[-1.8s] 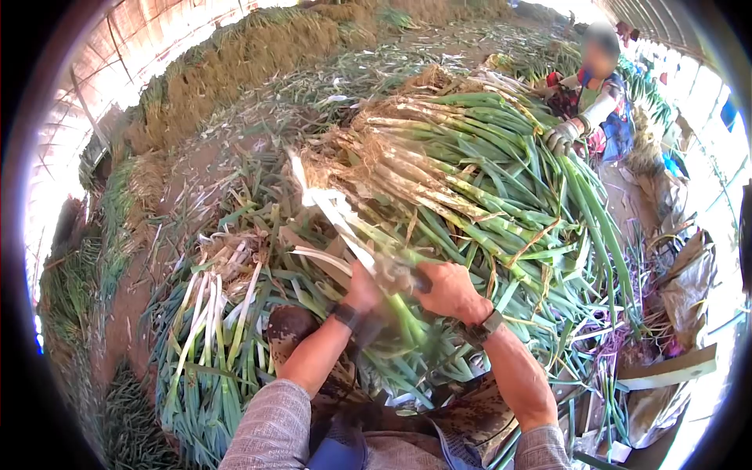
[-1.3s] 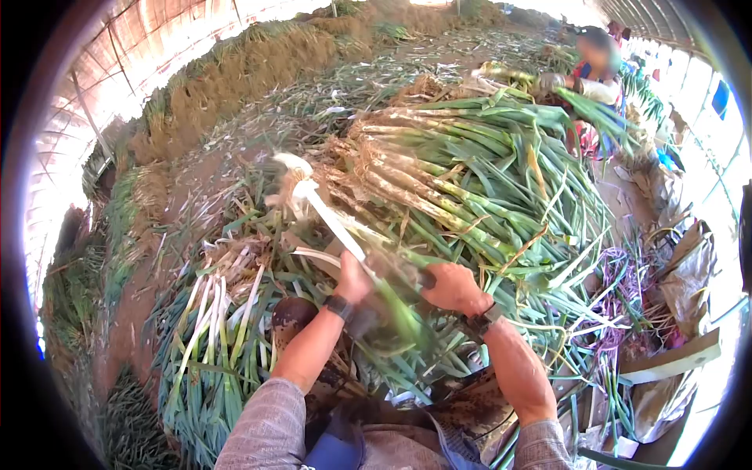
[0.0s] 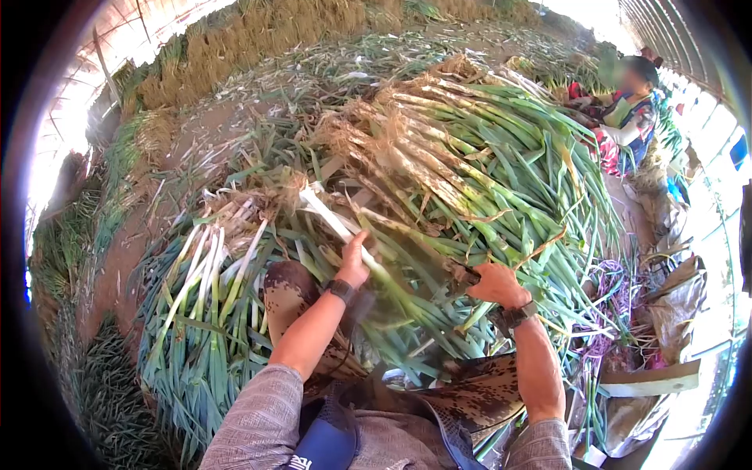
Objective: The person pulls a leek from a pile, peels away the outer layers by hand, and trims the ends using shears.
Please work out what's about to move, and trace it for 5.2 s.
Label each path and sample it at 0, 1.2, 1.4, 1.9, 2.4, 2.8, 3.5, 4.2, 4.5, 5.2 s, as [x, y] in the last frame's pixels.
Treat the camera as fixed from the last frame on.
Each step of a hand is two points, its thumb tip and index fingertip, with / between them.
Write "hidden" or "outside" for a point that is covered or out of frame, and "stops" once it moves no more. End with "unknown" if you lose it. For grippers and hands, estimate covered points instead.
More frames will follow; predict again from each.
dark-handled trimming tool: [462, 274] [475, 259] [487, 250] [471, 281] [457, 293] [455, 269] [451, 266] [448, 248] [452, 253] [447, 258]
thick white-stemmed leek: [378, 270] [400, 267] [407, 267] [396, 278] [386, 269] [388, 258] [390, 256] [404, 262] [404, 268] [400, 262]
white-stemmed leek: [417, 239] [417, 239] [421, 238] [410, 259] [398, 263] [400, 251] [400, 248] [397, 242] [396, 246] [399, 249]
left hand: [361, 223]/[368, 231] [397, 234]/[409, 237] [411, 241]/[421, 240] [389, 250]/[402, 249] [360, 225]/[366, 222] [366, 210]/[378, 207] [369, 203]/[379, 196] [373, 200]/[408, 216] [370, 201]/[408, 215] [366, 201]/[400, 213]
right hand: [470, 286]/[475, 272] [490, 268]/[490, 262] [503, 258]/[506, 253] [481, 292]/[483, 284] [463, 299]/[470, 292] [461, 277]/[465, 266] [457, 273]/[460, 259] [456, 257]/[461, 244] [461, 263]/[464, 247] [457, 262]/[458, 253]

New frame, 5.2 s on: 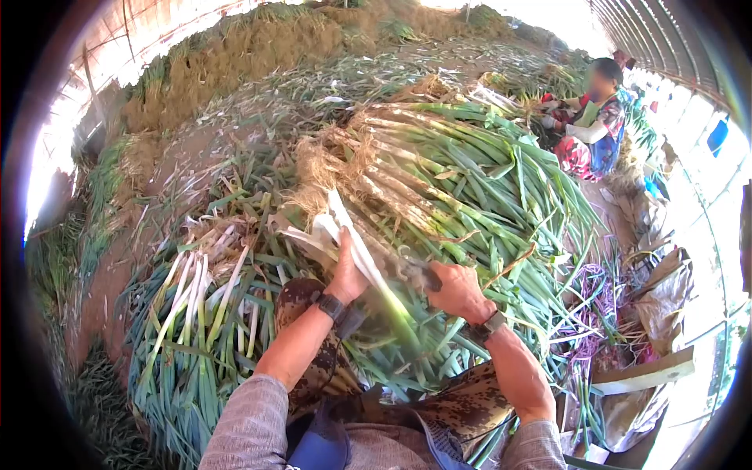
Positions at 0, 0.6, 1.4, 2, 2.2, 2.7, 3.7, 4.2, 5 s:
dark-handled trimming tool: [419, 275] [416, 273] [430, 306] [452, 298] [457, 298] [455, 299] [466, 303] [467, 300] [448, 306]
thick white-stemmed leek: [376, 282] [382, 283] [320, 241] [95, 233] [121, 286] hidden hidden hidden hidden
white-stemmed leek: [375, 269] [386, 274] [338, 236] [89, 277] [124, 307] hidden hidden hidden hidden
slender leek: hidden hidden hidden hidden hidden [383, 243] [395, 251] [411, 261] [405, 287]
left hand: [340, 225]/[373, 235] [365, 238]/[376, 242] [263, 166]/[267, 172] [87, 132]/[76, 132] [127, 229]/[119, 218] [379, 255]/[382, 258] [404, 256]/[403, 258] [423, 268]/[425, 267] [436, 310]/[437, 311]
right hand: [429, 279]/[430, 269] [425, 278]/[425, 269] [440, 310]/[436, 301] [457, 307]/[461, 296] [462, 311]/[468, 297] [463, 311]/[468, 300] [474, 310]/[476, 305] [475, 303]/[477, 300] [454, 309]/[458, 304]

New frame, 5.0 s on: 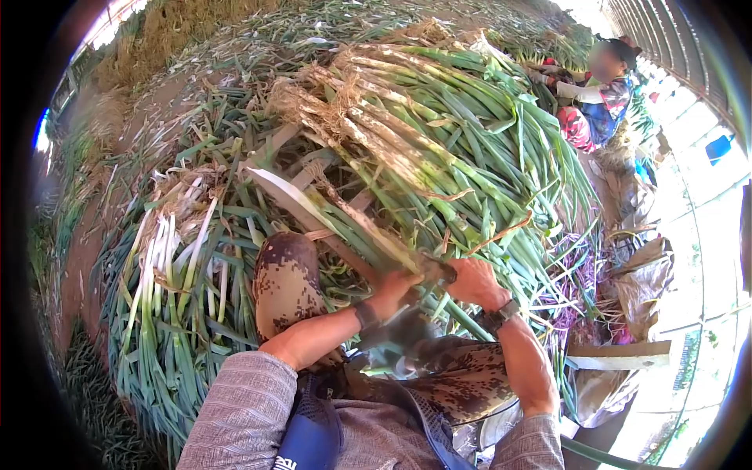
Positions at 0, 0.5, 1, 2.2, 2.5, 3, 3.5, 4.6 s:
dark-handled trimming tool: [436, 270] [448, 275] [442, 265] [417, 234] [421, 234] [419, 243] [411, 237] [449, 235]
slender leek: [388, 244] [378, 242] [375, 221] [372, 218] [374, 221] [364, 233] [356, 230] [242, 154]
left hand: [421, 272]/[421, 273] [401, 243]/[408, 245] [372, 215]/[377, 216] [351, 188]/[366, 191] [353, 193]/[367, 196] [331, 185]/[356, 199] [325, 185]/[353, 203] [122, 47]/[154, 46]
right hand: [443, 275]/[447, 268] [455, 289]/[458, 272] [451, 273]/[451, 259] [425, 244]/[428, 227] [426, 245]/[432, 233] [429, 253]/[430, 239] [416, 244]/[424, 232] [453, 249]/[457, 243]

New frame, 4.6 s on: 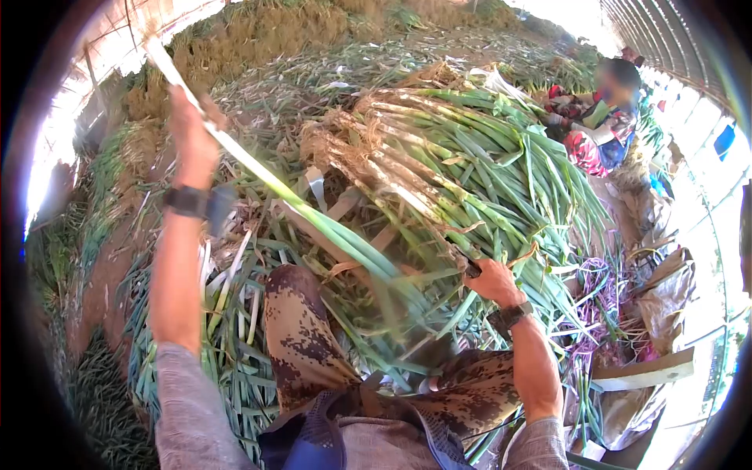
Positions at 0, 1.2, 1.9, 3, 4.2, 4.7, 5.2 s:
dark-handled trimming tool: [464, 262] [467, 264] [491, 279] [470, 280] [420, 255] [414, 248] [429, 280]
long green-leaved leek: hidden [411, 203] [420, 209] [404, 236] [360, 249] [360, 248] [365, 234]
bunch of unpeeled leeks: [429, 197] [429, 197] [443, 202] [428, 221] [403, 215] stops
left hand: [174, 85]/[203, 89] outside [438, 231]/[442, 217] [383, 212]/[378, 212] [336, 188]/[360, 207] [339, 187]/[353, 199] [354, 190]/[364, 202]
right hand: [468, 274]/[472, 269] [464, 274]/[476, 270] [493, 297]/[502, 294] [471, 290]/[479, 285] [425, 264]/[431, 250] [417, 254]/[424, 245] [435, 287]/[445, 276]

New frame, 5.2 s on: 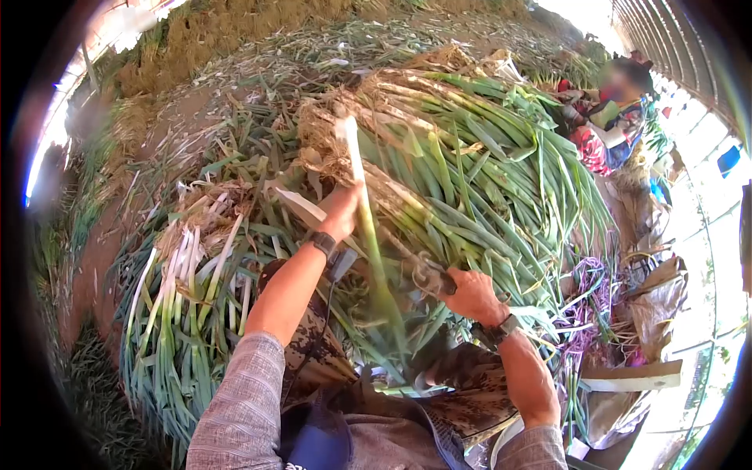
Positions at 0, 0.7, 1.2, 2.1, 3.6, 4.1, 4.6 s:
dark-handled trimming tool: [435, 278] [426, 269] [428, 280] [427, 280] [432, 253] [442, 244] [453, 231]
long green-leaved leek: [367, 223] [360, 212] [344, 198] [352, 201] [370, 200] [380, 206] [385, 215]
left hand: [357, 177]/[367, 191] [349, 153]/[365, 159] [314, 149]/[328, 153] [327, 148]/[338, 153] [371, 163]/[378, 170] [390, 192]/[387, 184] [397, 187]/[402, 191]
right hand: [441, 286]/[451, 275] [434, 278]/[441, 265] [435, 291]/[440, 274] [434, 285]/[439, 276] [435, 263]/[443, 252] [443, 250]/[454, 247] [453, 243]/[462, 231]

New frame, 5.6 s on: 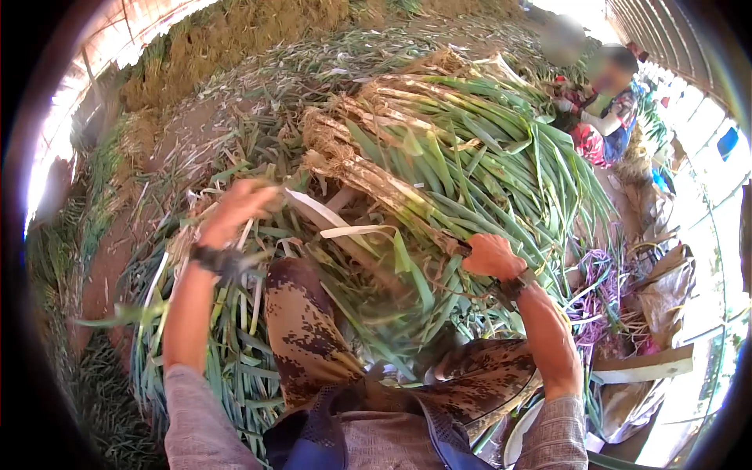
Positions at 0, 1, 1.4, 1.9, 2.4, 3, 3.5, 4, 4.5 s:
dark-handled trimming tool: [455, 246] [495, 227] [482, 258] [470, 252] [452, 224] [438, 198] [460, 232] [485, 263] [468, 258]
thin green-leaved leek: hidden [440, 195] [424, 204] [422, 201] [416, 194] [411, 180] [404, 194] [380, 181] [172, 145]
bunch of unpeeled leeks: [414, 207] [444, 155] [438, 161] stops
left hand: [277, 184]/[277, 187] [399, 164]/[398, 164] [413, 184]/[417, 184] [411, 177]/[416, 171] [401, 164]/[404, 156] [403, 155]/[405, 149] [399, 168]/[402, 170] [372, 156]/[380, 163] [153, 105]/[156, 115]
right hand: [468, 257]/[475, 251] [494, 243]/[505, 245] [480, 262]/[492, 266] [472, 257]/[478, 254] [453, 229]/[462, 225] [432, 199]/[444, 204] [459, 241]/[469, 240] [483, 272]/[493, 269] [473, 271]/[479, 264]

